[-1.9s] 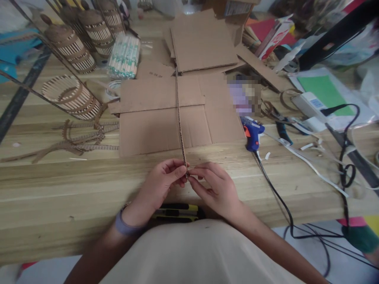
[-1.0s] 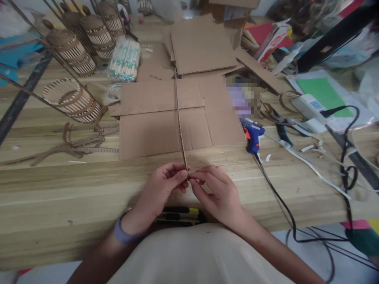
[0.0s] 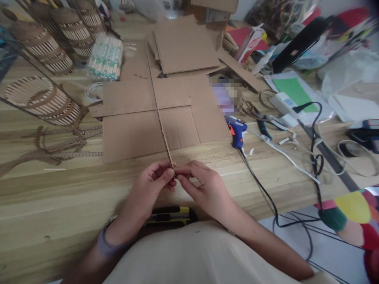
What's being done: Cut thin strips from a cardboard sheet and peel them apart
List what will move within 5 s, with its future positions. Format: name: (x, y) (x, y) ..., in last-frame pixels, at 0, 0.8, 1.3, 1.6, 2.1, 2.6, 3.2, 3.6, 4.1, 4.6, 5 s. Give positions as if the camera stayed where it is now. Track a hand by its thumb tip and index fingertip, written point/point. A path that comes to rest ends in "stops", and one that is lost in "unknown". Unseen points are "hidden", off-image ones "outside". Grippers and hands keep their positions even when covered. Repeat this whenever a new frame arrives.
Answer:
thin cardboard strip: (160, 122) (163, 127) (171, 132) (179, 133) (180, 134) (178, 131) (173, 134) (176, 133) (172, 134) (173, 135) (181, 134)
left hand: (180, 169)/(176, 167) (181, 171)/(177, 171) (179, 178)/(179, 182) (173, 180)/(175, 188) (173, 177)/(173, 190) (170, 179)/(174, 188) (167, 182)/(170, 195) (171, 181)/(176, 188) (171, 183)/(178, 189) (175, 180)/(176, 176) (171, 180)/(178, 185)
right hand: (182, 174)/(173, 176) (181, 175)/(180, 180) (182, 174)/(178, 179) (181, 176)/(176, 180) (179, 177)/(176, 180) (179, 177)/(177, 179) (179, 178)/(177, 181) (181, 181)/(179, 180) (181, 180)/(179, 185) (183, 180)/(174, 183) (179, 182)/(171, 185)

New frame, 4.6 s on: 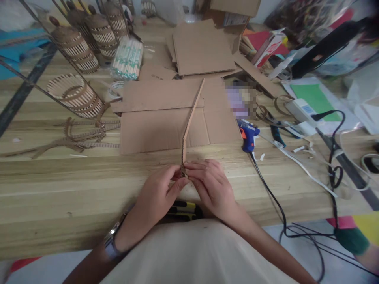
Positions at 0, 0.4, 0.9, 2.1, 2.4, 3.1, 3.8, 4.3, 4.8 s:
thin cardboard strip: (186, 133) (194, 133) (192, 135) (196, 132) (197, 133) (200, 135) (198, 136) (196, 137) (187, 142)
left hand: (185, 176)/(185, 172) (181, 175)/(186, 181) (184, 176)/(187, 183) (191, 176)/(193, 182) (190, 175)/(194, 181) (192, 174)/(197, 179) (193, 177)/(197, 182) (188, 174)/(191, 181) (188, 180)/(189, 191)
right hand: (193, 176)/(185, 177) (188, 178)/(181, 179) (190, 178)/(187, 181) (194, 178)/(188, 179) (193, 177)/(189, 178) (193, 178)/(189, 175) (199, 170)/(193, 170) (189, 179)/(187, 172) (195, 178)/(191, 178)

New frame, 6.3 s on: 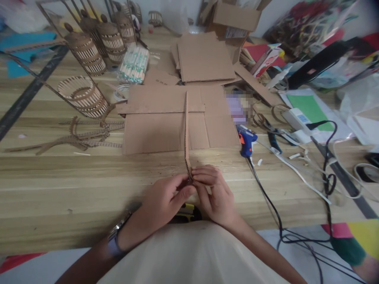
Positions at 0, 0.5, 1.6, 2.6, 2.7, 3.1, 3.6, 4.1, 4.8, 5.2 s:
thin cardboard strip: (187, 146) (194, 146) (194, 153) (195, 159) (193, 162) (193, 161) (191, 162) (193, 164) (192, 164) (190, 166)
left hand: (193, 184)/(192, 192) (189, 181)/(191, 190) (189, 180)/(192, 188) (190, 181)/(195, 187) (192, 180)/(196, 180) (190, 178)/(194, 184) (191, 176)/(195, 176) (190, 179)/(195, 185) (190, 177)/(195, 179) (192, 176)/(195, 176)
right hand: (197, 182)/(193, 182) (197, 179)/(193, 182) (198, 176)/(194, 177) (201, 175)/(196, 175) (198, 178)/(193, 177) (196, 177)/(190, 178) (195, 179)/(191, 178) (201, 174)/(195, 174) (197, 175)/(193, 177) (195, 178)/(192, 178)

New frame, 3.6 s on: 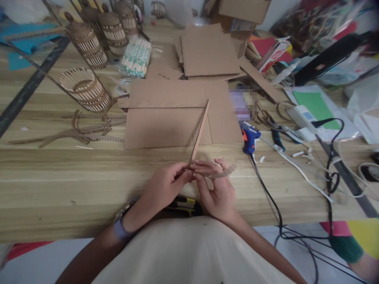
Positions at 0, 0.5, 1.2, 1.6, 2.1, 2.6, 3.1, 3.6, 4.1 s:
left hand: (193, 171)/(197, 171) (192, 173)/(197, 180) (192, 171)/(197, 174) (194, 171)/(197, 171) (192, 171)/(197, 175) (194, 172)/(197, 174) (194, 172)/(196, 179) (194, 173)/(198, 175) (193, 172)/(197, 179)

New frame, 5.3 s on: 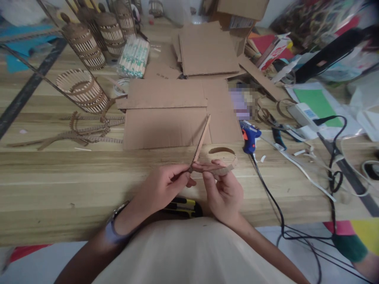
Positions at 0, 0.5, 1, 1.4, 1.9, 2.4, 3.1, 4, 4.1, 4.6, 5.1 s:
right hand: (203, 172)/(197, 168) (195, 172)/(192, 168) (202, 169)/(197, 166) (207, 167)/(201, 165) (199, 170)/(194, 170) (200, 169)/(198, 163) (199, 167)/(193, 167) (199, 171)/(192, 169) (200, 170)/(194, 169) (196, 172)/(192, 167) (202, 170)/(195, 169)

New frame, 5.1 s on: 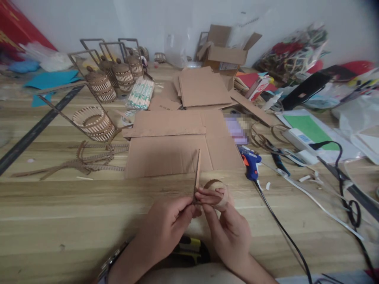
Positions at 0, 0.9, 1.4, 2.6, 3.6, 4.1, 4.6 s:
left hand: (197, 205)/(200, 218) (195, 205)/(199, 218) (192, 204)/(197, 209) (194, 208)/(200, 214) (193, 211)/(201, 216) (193, 205)/(198, 209) (191, 207)/(197, 218)
right hand: (205, 204)/(198, 204) (203, 204)/(199, 202) (196, 207)/(196, 205) (199, 207)/(195, 208) (202, 204)/(196, 201) (194, 208)/(192, 206) (203, 202)/(199, 200)

